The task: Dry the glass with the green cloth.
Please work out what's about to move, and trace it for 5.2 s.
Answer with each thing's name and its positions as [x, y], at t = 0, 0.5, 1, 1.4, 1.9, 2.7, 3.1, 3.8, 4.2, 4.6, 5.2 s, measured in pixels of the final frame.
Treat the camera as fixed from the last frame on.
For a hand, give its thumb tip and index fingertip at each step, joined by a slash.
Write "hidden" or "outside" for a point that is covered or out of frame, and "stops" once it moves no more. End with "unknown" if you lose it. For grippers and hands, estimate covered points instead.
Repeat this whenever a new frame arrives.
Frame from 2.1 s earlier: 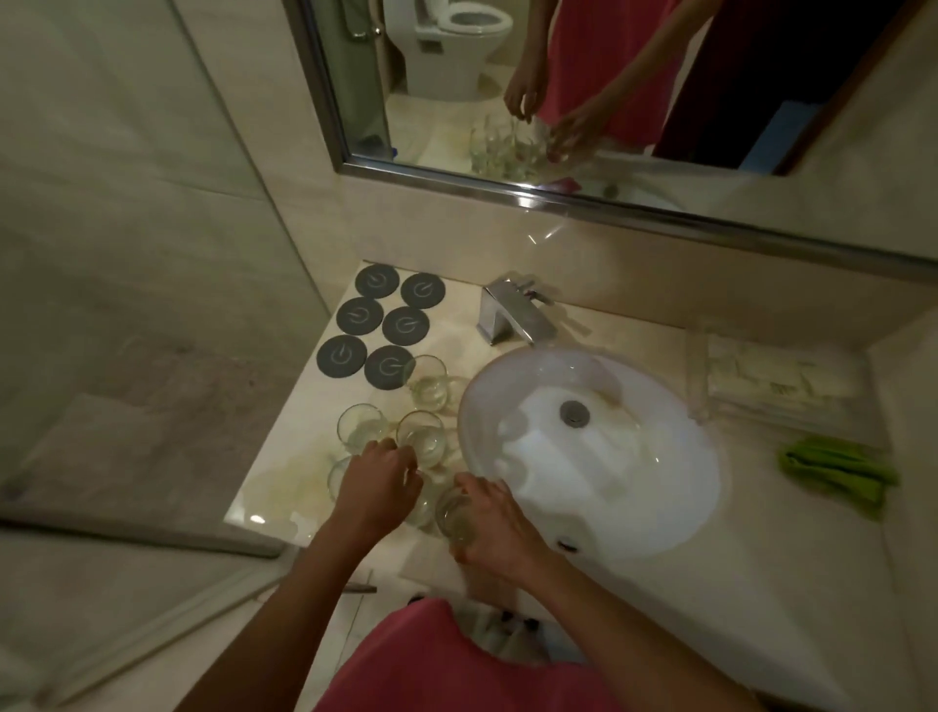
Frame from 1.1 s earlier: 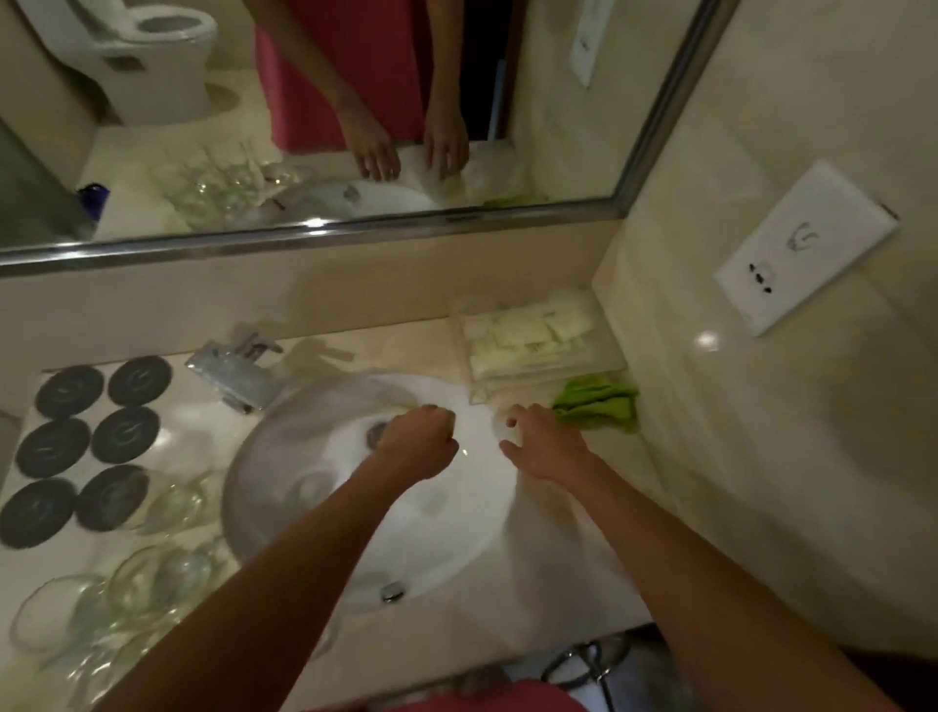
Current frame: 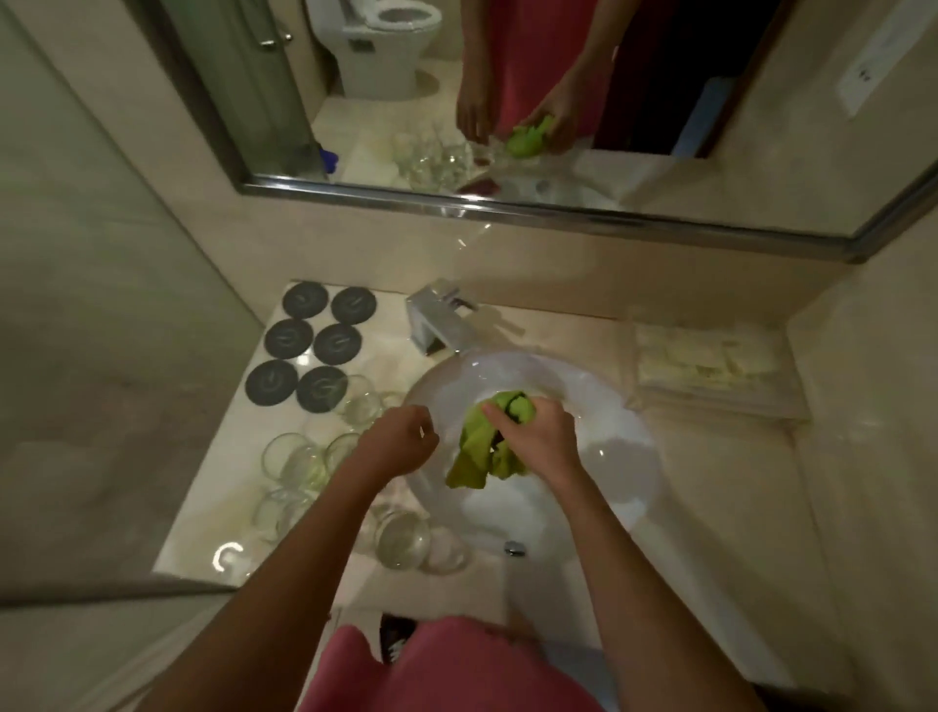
green cloth: [491, 437] [473, 496] [502, 528] [531, 465] [541, 450] [593, 416] [585, 423] [557, 397] [553, 382] [582, 403] [567, 387]
clear drinking glass: [402, 539] [399, 526] [437, 500] [481, 454] [498, 424] [533, 417] [539, 408] [527, 377] [519, 381] [547, 361] [525, 355]
left hand: [431, 436]/[427, 435] [407, 584]/[416, 494] [459, 531]/[430, 473] [499, 437]/[475, 435] [511, 394]/[492, 422] [543, 383]/[559, 395] [540, 364]/[564, 390] [510, 327]/[534, 356] [518, 337]/[539, 375] [569, 364]/[553, 322] [513, 293]/[529, 364]
right hand: [486, 404]/[508, 429] [472, 444]/[490, 464] [519, 485]/[513, 472] [508, 436]/[514, 422] [518, 432]/[517, 391] [573, 394]/[567, 373] [569, 382]/[567, 361] [547, 318]/[549, 340] [540, 346]/[549, 339] [566, 307]/[537, 353] [545, 341]/[563, 324]

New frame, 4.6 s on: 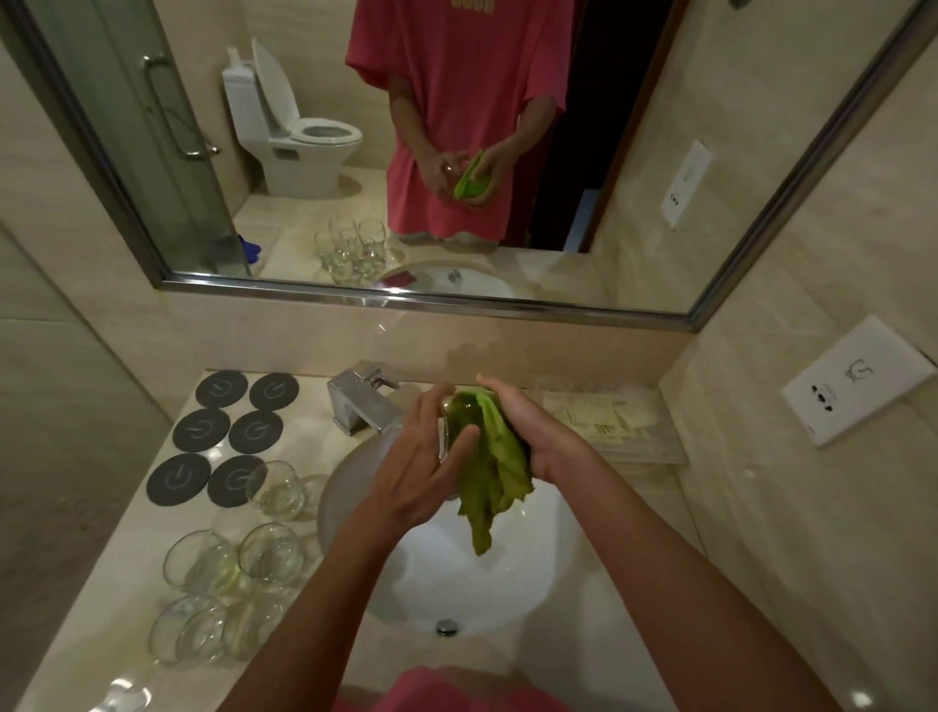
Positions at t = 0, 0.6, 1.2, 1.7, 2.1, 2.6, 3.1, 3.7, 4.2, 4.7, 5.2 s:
green cloth: [490, 460] [473, 446] [463, 429] [481, 477] [474, 441] [481, 454] [497, 468] [481, 458] [470, 451] [479, 452] [471, 435]
clear drinking glass: [459, 426] [440, 422] [432, 428] [448, 427] [445, 437] [449, 440] [464, 443] [449, 432] [446, 428] [452, 440] [444, 448]
left hand: [473, 425]/[460, 392] [424, 369]/[444, 429] [419, 381]/[440, 425] [461, 406]/[454, 398] [453, 395]/[456, 435] [459, 399]/[482, 438] [458, 424]/[464, 437] [472, 413]/[460, 417] [430, 393]/[442, 419] [443, 400]/[454, 434] [437, 407]/[454, 434]
right hand: [470, 378]/[449, 419] [451, 407]/[467, 392] [436, 430]/[460, 391] [476, 392]/[440, 421] [467, 403]/[474, 398] [471, 411]/[473, 405] [504, 408]/[491, 432] [466, 409]/[468, 399] [457, 391]/[464, 391] [455, 410]/[470, 400] [441, 421]/[465, 394]

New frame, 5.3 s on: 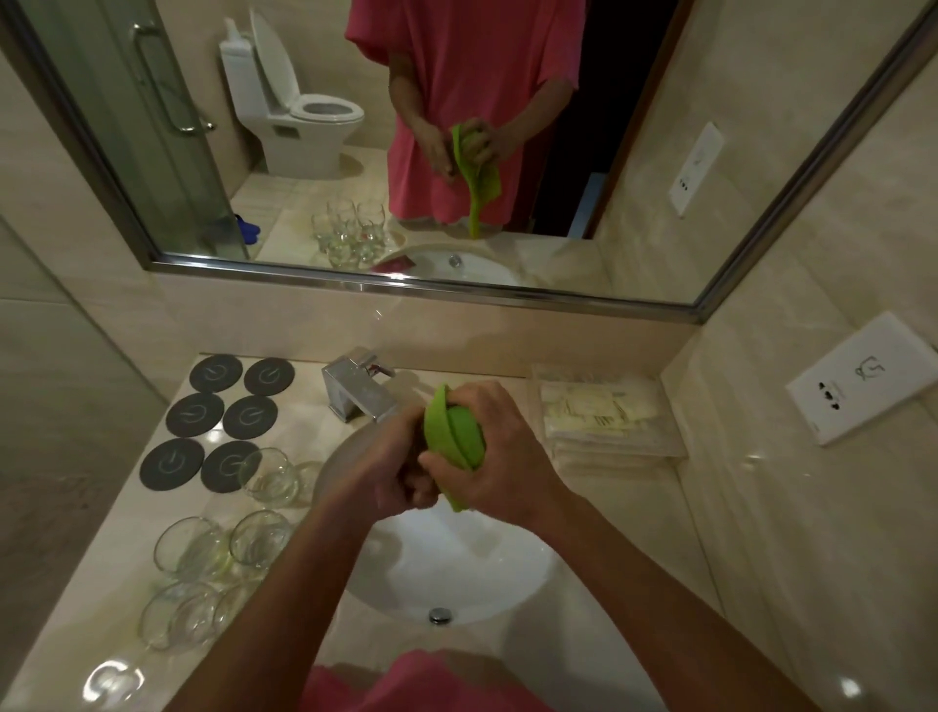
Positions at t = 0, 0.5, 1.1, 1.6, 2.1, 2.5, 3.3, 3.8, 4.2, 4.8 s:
green cloth: [453, 437] [456, 486] [447, 440] [486, 426] [477, 436] [460, 446] [472, 429] stops
clear drinking glass: [427, 448] [435, 426] [417, 442] [421, 423] [425, 418] [417, 411] [439, 435] [450, 433] [451, 430] [439, 432]
left hand: [434, 411]/[431, 438] [444, 384]/[435, 393] [417, 407]/[417, 427] [394, 405]/[411, 425] [392, 380]/[419, 398] [383, 366]/[403, 381] [419, 375]/[436, 442] [431, 381]/[433, 411] [433, 379]/[448, 413] [420, 365]/[442, 425]
right hand: [423, 455]/[442, 400] [450, 385]/[422, 409] [430, 399]/[436, 381] [452, 393]/[461, 376] [452, 410]/[473, 381] [449, 403]/[438, 437] [463, 422]/[480, 422] [455, 427]/[478, 419] [455, 412]/[472, 416] [458, 417]/[482, 419]

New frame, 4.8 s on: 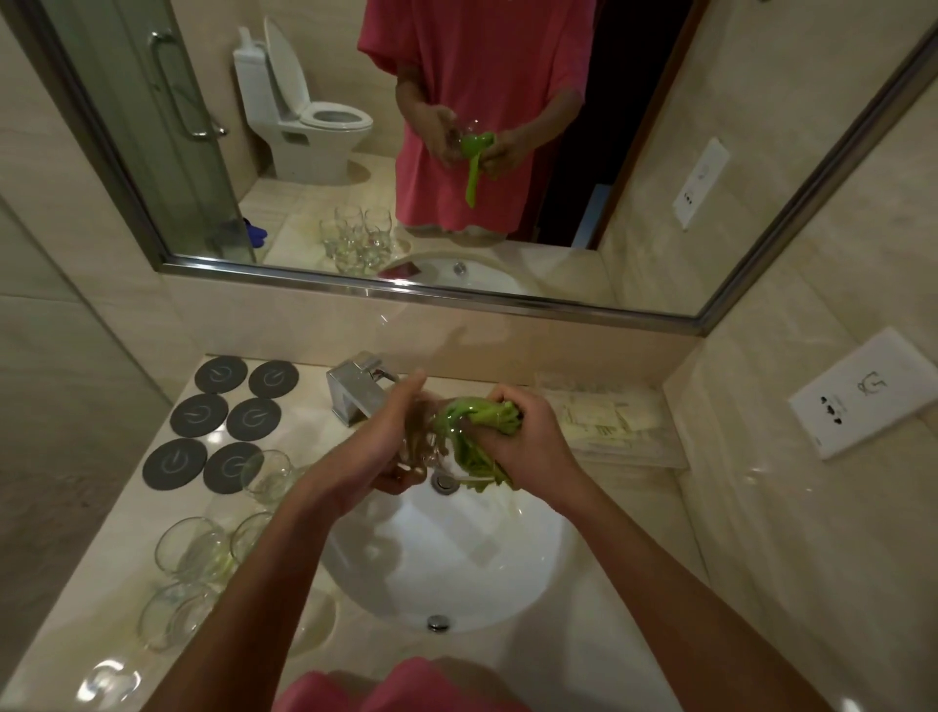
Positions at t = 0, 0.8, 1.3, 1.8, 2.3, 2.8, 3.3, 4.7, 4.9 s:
green cloth: [479, 436] [482, 440] [472, 432] [476, 448] [478, 441] [471, 425] [480, 459] [484, 515] [494, 498]
clear drinking glass: [443, 437] [448, 440] [452, 448] [453, 443] [454, 439] [464, 463] [438, 455] [433, 447] [441, 451]
left hand: [425, 371]/[445, 431] [431, 389]/[447, 428] [425, 386]/[447, 437] [432, 391]/[426, 422] [434, 388]/[454, 424] [439, 413]/[448, 455] [405, 408]/[412, 438] [445, 417]/[446, 431] [451, 425]/[460, 421]
right hand: [461, 423]/[485, 426] [465, 422]/[487, 430] [462, 432]/[465, 414] [453, 429]/[473, 430] [465, 411]/[485, 426] [472, 431]/[474, 417] [475, 478]/[458, 411] [480, 460]/[449, 473] [498, 463]/[466, 461]

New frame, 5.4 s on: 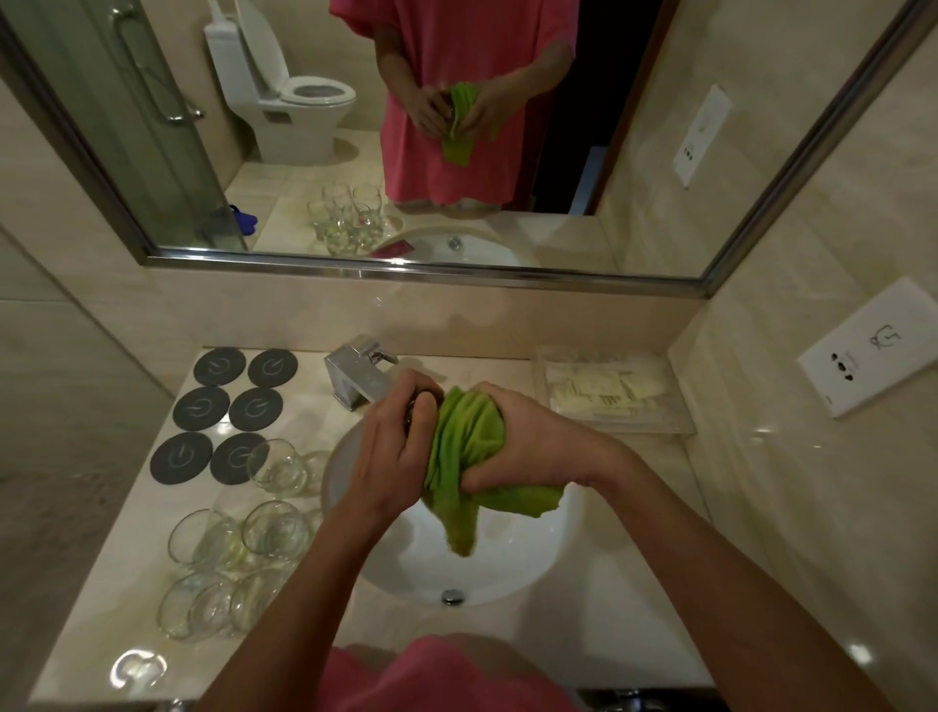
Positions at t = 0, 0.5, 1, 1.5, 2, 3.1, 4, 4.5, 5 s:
green cloth: [472, 461] [472, 438] [498, 427] [523, 417] [712, 496] [809, 552] [529, 456] [360, 460] [388, 459]
clear drinking glass: [427, 415] [442, 392] [446, 397] [447, 390] [608, 460] [688, 497] stops
left hand: [426, 387]/[437, 403] [421, 372]/[448, 391] [480, 438]/[457, 371] [487, 427]/[446, 357] [621, 501]/[618, 429] [680, 520]/[693, 474] [424, 465]/[420, 443] [280, 498]/[260, 461] [308, 477]/[288, 448]
right hand: [458, 480]/[452, 415] [456, 428]/[486, 366] [506, 380]/[468, 384] [520, 385]/[507, 391] [690, 466]/[693, 480] [799, 529]/[798, 545] [510, 435]/[514, 447] [334, 441]/[346, 455] [380, 446]/[383, 463]

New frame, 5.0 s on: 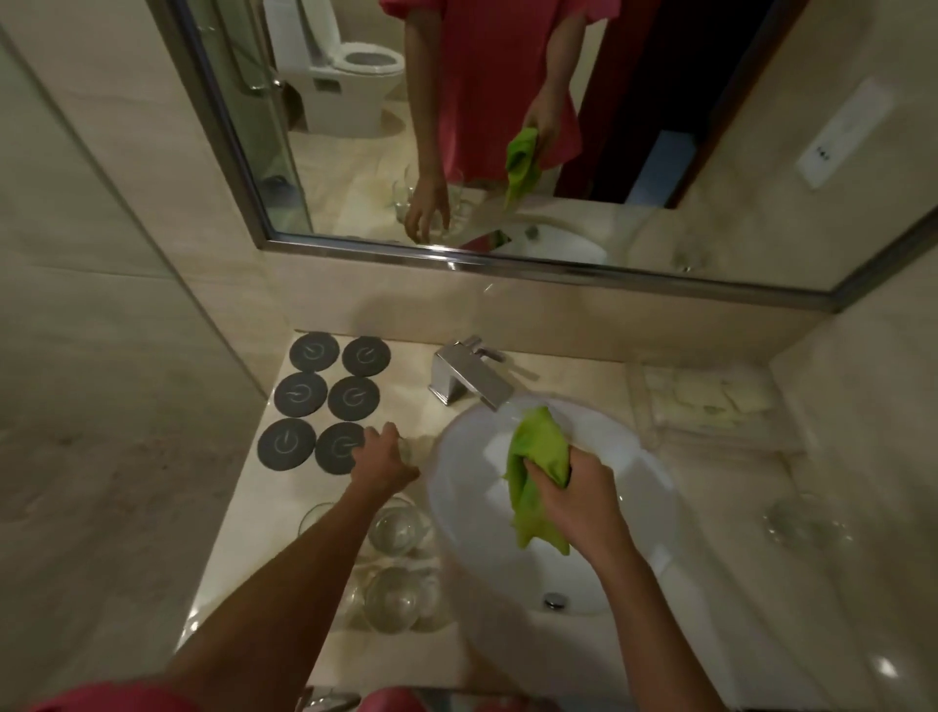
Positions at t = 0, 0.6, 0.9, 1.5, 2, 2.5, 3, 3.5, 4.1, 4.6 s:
green cloth: [538, 473] [636, 462] [650, 458] [640, 459] [649, 444] [643, 450] [638, 460] [642, 461] [656, 428] [655, 473]
clear drinking glass: [393, 457] [532, 448] [575, 456] [603, 449] [610, 439] [608, 423] [619, 429] [627, 425] [598, 444] [668, 430]
left hand: [417, 473]/[395, 442] [519, 424]/[533, 441] [554, 435]/[581, 459] [611, 389]/[589, 412] [614, 382]/[610, 397] [611, 388]/[620, 400] [633, 404]/[624, 402] [637, 402]/[626, 401] [613, 379]/[632, 414] [677, 412]/[660, 414]
right hand: [530, 458]/[532, 476] [631, 420]/[635, 420] [664, 446]/[644, 437] [616, 461]/[620, 416] [658, 418]/[645, 395] [638, 395]/[640, 395] [664, 374]/[622, 399] [652, 377]/[621, 402] [630, 447]/[665, 398] [645, 389]/[617, 410]

